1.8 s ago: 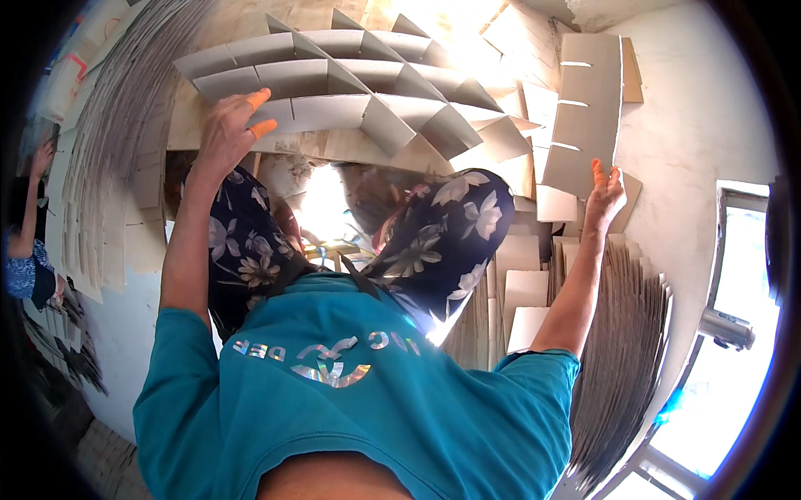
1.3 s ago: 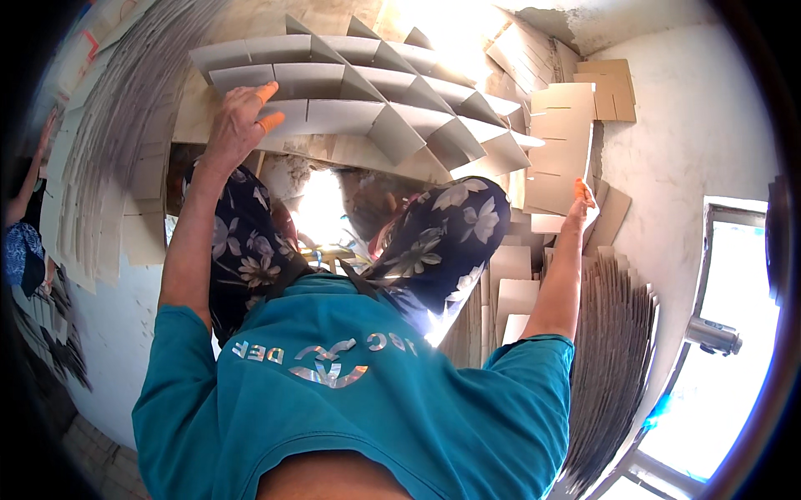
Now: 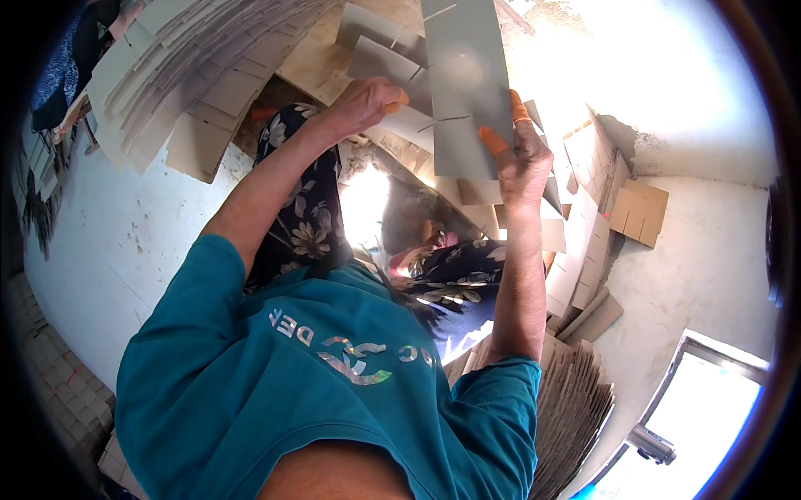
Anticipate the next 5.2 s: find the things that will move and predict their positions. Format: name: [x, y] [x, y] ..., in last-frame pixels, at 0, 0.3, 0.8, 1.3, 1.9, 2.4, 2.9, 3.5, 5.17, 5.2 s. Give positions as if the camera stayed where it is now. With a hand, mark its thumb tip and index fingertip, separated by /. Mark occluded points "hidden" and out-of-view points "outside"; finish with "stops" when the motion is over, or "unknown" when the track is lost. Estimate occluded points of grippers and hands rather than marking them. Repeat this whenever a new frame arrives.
cardboard divider grid: [444, 125] [447, 128] [449, 124] [450, 126] [455, 123] [457, 123] [483, 139] [465, 133] hidden hidden
slotted cardboard strip: [467, 77] [454, 78] [448, 79] [435, 83] [426, 88] [417, 103] hidden hidden hidden hidden
left hand: [394, 108]/[399, 100] [397, 107]/[401, 102] [400, 109]/[406, 104] [400, 111]/[410, 105] [398, 105]/[403, 100] [400, 111]/[427, 81] [430, 97]/[479, 66] [422, 105]/[423, 94] [328, 173]/[352, 148] [328, 172]/[352, 147]
right hand: [488, 136]/[505, 104] [480, 127]/[495, 94] [480, 128]/[494, 96] [463, 129]/[467, 94] [459, 122]/[452, 91] [457, 133]/[471, 112] [472, 150]/[489, 131] [527, 153]/[542, 144] [396, 299]/[390, 295] [395, 300]/[388, 296]

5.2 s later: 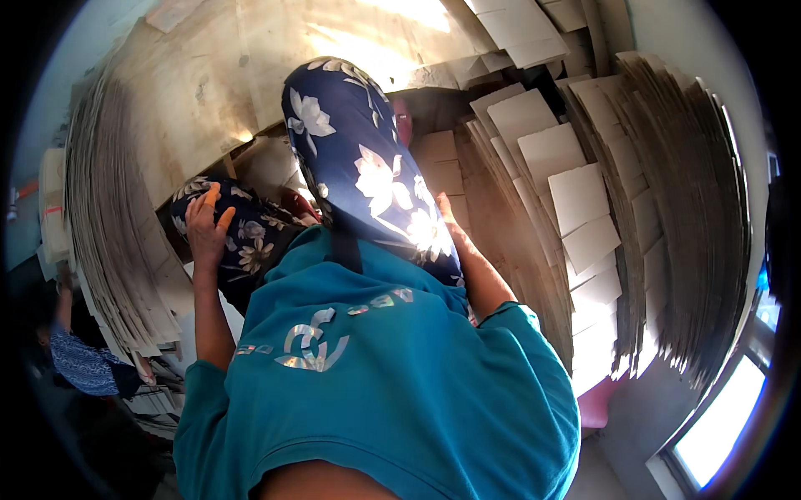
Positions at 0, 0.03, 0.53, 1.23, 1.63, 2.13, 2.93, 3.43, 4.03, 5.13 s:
brown slotted cardboard strip: hidden hidden hidden hidden [454, 192] [527, 122] [490, 146] [480, 114] stops
stack of slotted cardboard strips: [516, 22] [516, 22] [516, 22] [516, 22] [516, 22] [516, 22] [516, 22] [516, 22] outside outside
left hand: [228, 210]/[215, 183] [228, 210]/[215, 182] [229, 210]/[217, 184] [231, 211]/[218, 187] [231, 209]/[219, 186] [227, 204]/[218, 182] [228, 205]/[218, 183] [227, 205]/[217, 184] [380, 36]/[375, 20] [458, 29]/[446, 4]
right hand: [425, 198]/[420, 200] [425, 199]/[421, 201] [420, 135]/[421, 141] [422, 161]/[424, 162] [463, 175]/[466, 169] [604, 158]/[606, 161] [525, 155]/[528, 159] [545, 61]/[583, 53] [524, 32]/[562, 36] [519, 23]/[547, 11]

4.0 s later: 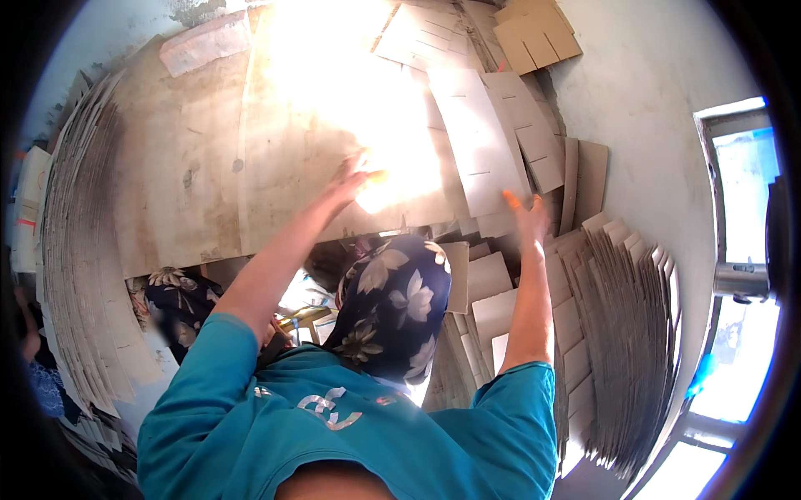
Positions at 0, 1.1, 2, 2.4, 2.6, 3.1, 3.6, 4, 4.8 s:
stack of slotted cardboard strips: [478, 140] [482, 136] [403, 161] [402, 166] [401, 166] [403, 162] [392, 174] [388, 178] [374, 180]
slotted cardboard strip: [528, 127] [528, 127] [522, 119] [518, 118] [519, 108] [472, 74] [426, 157] [426, 159] [414, 159]
left hand: [376, 174]/[374, 152] [449, 191]/[444, 156] [388, 165]/[390, 142] [387, 166]/[387, 146] [386, 166]/[384, 147] [393, 159]/[406, 140] [369, 163]/[385, 158] [365, 165]/[380, 159] [369, 195]/[375, 170]
right hand: [505, 194]/[538, 195] [506, 202]/[533, 183] [522, 176]/[548, 165] [520, 159]/[536, 142] [527, 152]/[536, 141] [518, 150]/[515, 140] [455, 176]/[487, 154] [462, 187]/[485, 177] [468, 186]/[473, 178]

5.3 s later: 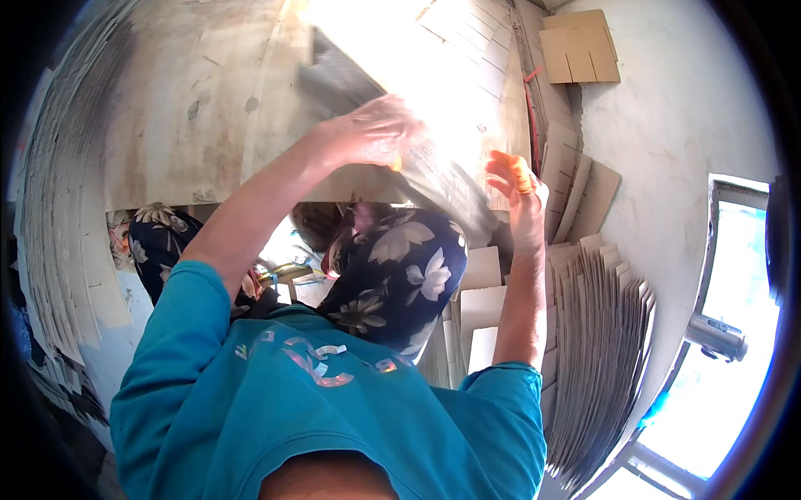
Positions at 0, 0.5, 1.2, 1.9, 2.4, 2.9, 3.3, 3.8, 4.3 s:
stack of slotted cardboard strips: [400, 140] [343, 130] [267, 42] [282, 52] [242, 122] [247, 120] [351, 104] [351, 111] [351, 111]
left hand: [393, 160]/[409, 131] [336, 142]/[373, 100] [227, 99]/[214, 44] [229, 117]/[218, 67] [229, 144]/[232, 108] [227, 135]/[243, 79] [251, 207]/[244, 153] [272, 319]/[294, 277] [260, 346]/[272, 328]
right hand: [517, 168]/[498, 160] [469, 143]/[434, 137] [440, 44]/[427, 16] [365, 17]/outside [285, 161]/[311, 36] [298, 164]/[302, 105] [348, 154]/[370, 147] [256, 313]/[244, 282] [254, 319]/[241, 307]

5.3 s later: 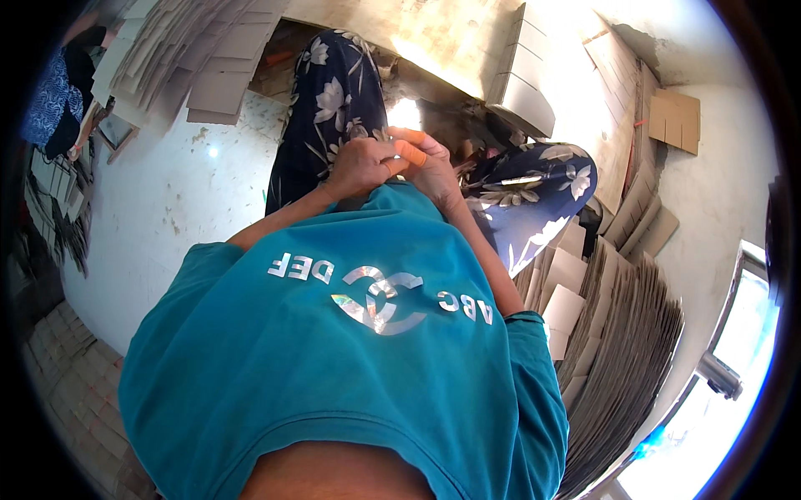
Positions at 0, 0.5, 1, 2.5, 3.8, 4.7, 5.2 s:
left hand: [402, 165]/[404, 154] [391, 167]/[395, 157] [394, 166]/[396, 155] [401, 168]/[405, 153] [405, 183]/[410, 163] [401, 180]/[406, 155] [406, 160]/[399, 100]
right hand: [404, 145]/[396, 131] [422, 147]/[412, 150] [437, 127]/[395, 140] [408, 144]/[382, 172] [386, 160]/[376, 165] [415, 149]/[381, 151] [400, 166]/[378, 143]

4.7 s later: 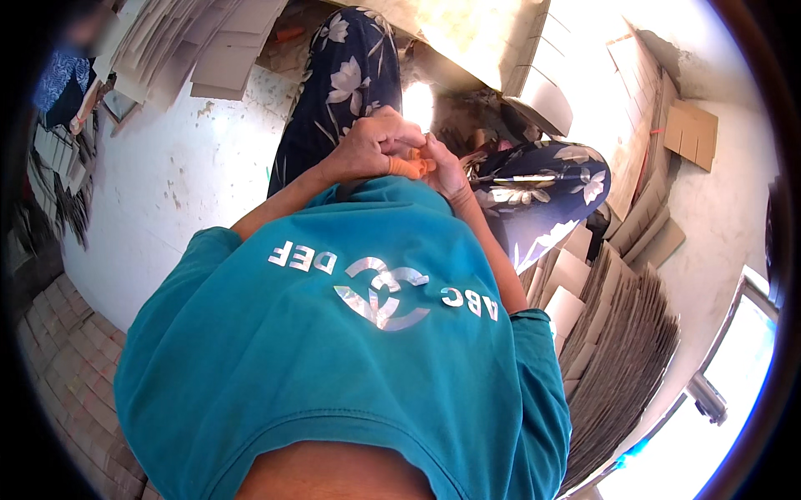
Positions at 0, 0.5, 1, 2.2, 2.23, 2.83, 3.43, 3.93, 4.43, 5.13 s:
left hand: [412, 168]/[420, 142] [419, 148]/[416, 85] [409, 167]/[413, 107] [473, 110]/[487, 72] [501, 112]/[514, 65] [607, 150]/[633, 127] [602, 156]/[620, 120] [589, 142]/[605, 111] [560, 112]/[570, 91] [545, 105]/[558, 87]
right hand: [429, 137]/[393, 135] [413, 154]/[390, 127] [403, 164]/[397, 158] [489, 89]/[472, 86] [512, 79]/[492, 76] [625, 123]/[602, 126] [621, 127]/[587, 124] [601, 113]/[573, 113] [562, 91]/[543, 98] [556, 89]/[533, 97]

